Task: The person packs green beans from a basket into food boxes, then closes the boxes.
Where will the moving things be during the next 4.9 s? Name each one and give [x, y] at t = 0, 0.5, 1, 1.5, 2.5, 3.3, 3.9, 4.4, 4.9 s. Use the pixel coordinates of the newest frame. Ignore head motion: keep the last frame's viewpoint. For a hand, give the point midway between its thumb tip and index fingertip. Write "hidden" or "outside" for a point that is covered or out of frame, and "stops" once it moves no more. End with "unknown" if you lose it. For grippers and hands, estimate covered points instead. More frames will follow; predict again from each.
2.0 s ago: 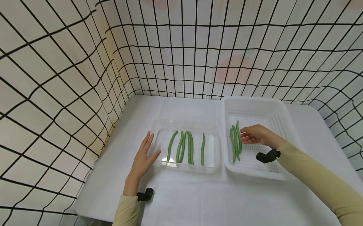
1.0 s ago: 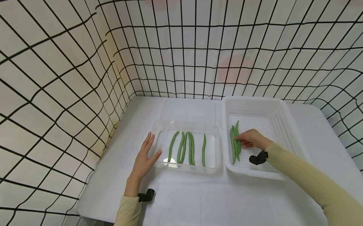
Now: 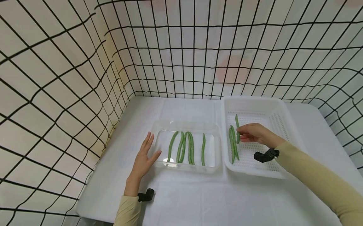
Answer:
green bean: [238, 129] [214, 127] [184, 141] [181, 144] [177, 147] stops
green bean: [235, 143] [235, 143] [235, 143] [235, 143] [235, 143] [235, 143] [232, 141] [235, 137] [231, 128]
right hand: [239, 131] [216, 129] [187, 144] [183, 148] [237, 121] [242, 137] [231, 138] [235, 134] [230, 125]

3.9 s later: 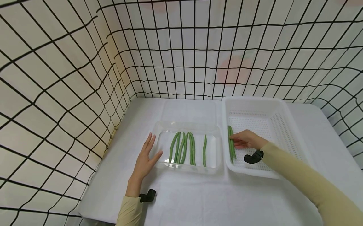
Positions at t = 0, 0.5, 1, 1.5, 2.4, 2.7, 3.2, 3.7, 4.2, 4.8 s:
green bean: [233, 142] [236, 138] [231, 128] [204, 133] [193, 145] [188, 150] stops
right hand: [232, 139] [236, 135] [231, 126] [206, 132] [194, 142] [196, 143] [218, 127] [238, 135] [232, 139] [232, 138]

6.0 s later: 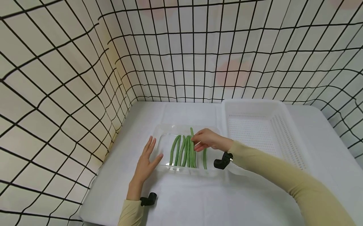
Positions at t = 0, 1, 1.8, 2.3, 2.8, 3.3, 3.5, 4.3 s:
green bean: [193, 146] [197, 155] stops
translucent plastic box lid: [191, 116] [191, 116] [191, 116] [191, 116] [186, 112] [181, 100] [176, 103] [176, 134]
left hand: [162, 146] [160, 145] [165, 110] [167, 119] [168, 119] [152, 94] [144, 92] [160, 134]
right hand: [194, 139] [196, 138] [206, 106] [209, 116] [209, 113] [209, 96] [215, 91] [198, 142]

